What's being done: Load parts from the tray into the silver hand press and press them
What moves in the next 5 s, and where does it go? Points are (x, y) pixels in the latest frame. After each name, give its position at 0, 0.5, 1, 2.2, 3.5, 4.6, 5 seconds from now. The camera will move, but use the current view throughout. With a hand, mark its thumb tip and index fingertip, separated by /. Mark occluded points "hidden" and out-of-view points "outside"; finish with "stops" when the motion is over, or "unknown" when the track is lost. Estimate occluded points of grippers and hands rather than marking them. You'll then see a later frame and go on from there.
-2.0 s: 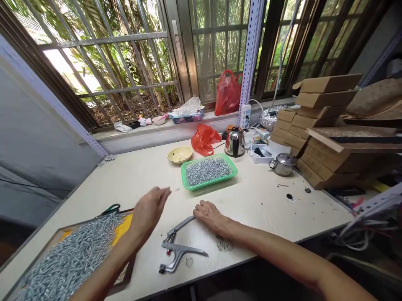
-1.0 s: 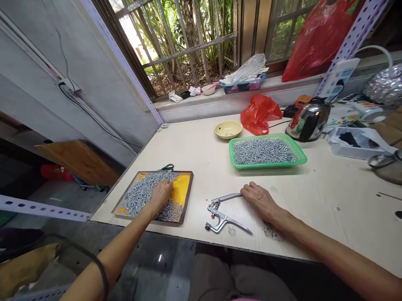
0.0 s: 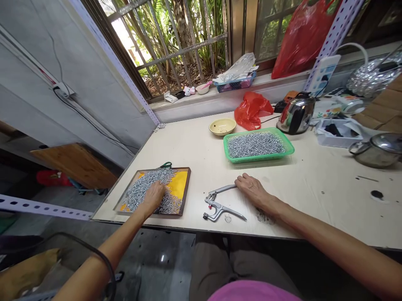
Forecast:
silver hand press: (219, 207) (220, 204) (220, 204) (223, 210) (227, 197) (216, 202) (216, 200)
left hand: (159, 189)/(162, 193) (204, 200)/(202, 205) (210, 206)/(206, 211) (216, 216)/(207, 222) (229, 198)/(226, 190) (207, 207)/(203, 211) (204, 201)/(199, 203)
right hand: (243, 185)/(240, 188) (242, 185)/(240, 186) (243, 184)/(240, 187) (238, 219)/(236, 190) (234, 196)/(234, 188) (232, 179)/(231, 181) (232, 179)/(231, 181)

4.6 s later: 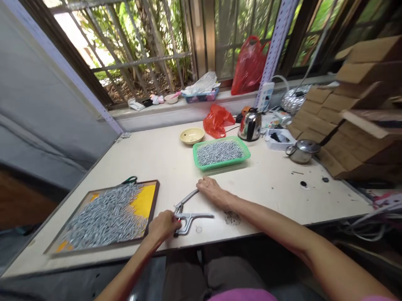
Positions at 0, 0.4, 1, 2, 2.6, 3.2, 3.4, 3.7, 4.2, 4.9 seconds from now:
silver hand press: (188, 216) (187, 213) (187, 219) (187, 219) (187, 219) (188, 216) (188, 216) (188, 216) (188, 216) (199, 214)
left hand: (179, 223)/(174, 228) (175, 217)/(170, 220) (152, 240)/(152, 242) (131, 207)/(133, 211) (136, 204)/(138, 207) (178, 220)/(175, 227) (179, 222)/(175, 231) (180, 224)/(174, 234) (180, 225)/(175, 232) (198, 220)/(201, 206)
right hand: (203, 188)/(202, 191) (203, 188)/(202, 191) (206, 190)/(204, 193) (205, 191)/(204, 195) (205, 191)/(204, 195) (205, 188)/(203, 192) (205, 189)/(203, 192) (205, 189)/(203, 192) (201, 221)/(201, 194) (204, 219)/(204, 208)

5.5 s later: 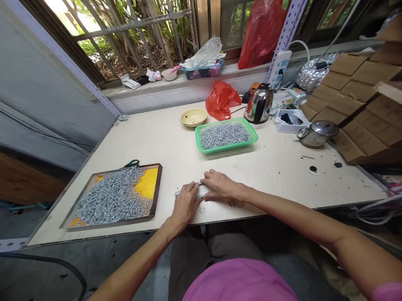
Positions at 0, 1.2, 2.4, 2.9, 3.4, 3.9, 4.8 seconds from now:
silver hand press: (201, 192) (191, 193) (203, 195) stops
left hand: (200, 198)/(201, 189) (221, 204)/(224, 198) (151, 189)/(153, 188) (192, 200)/(191, 200) (198, 202)/(193, 202) (198, 202)/(191, 204) (181, 204)/(184, 207)
right hand: (204, 199)/(205, 187) (166, 212)/(167, 212) (214, 199)/(212, 199) (216, 195)/(213, 195) stops

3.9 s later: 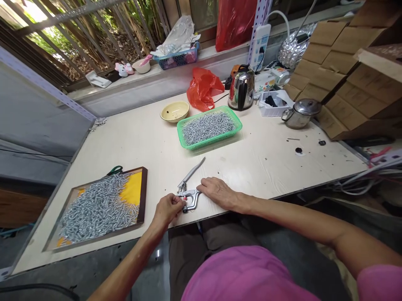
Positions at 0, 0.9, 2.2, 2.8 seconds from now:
left hand: (186, 202)/(180, 205) (170, 207)/(174, 208) (191, 201)/(184, 208) (192, 199)/(183, 208)

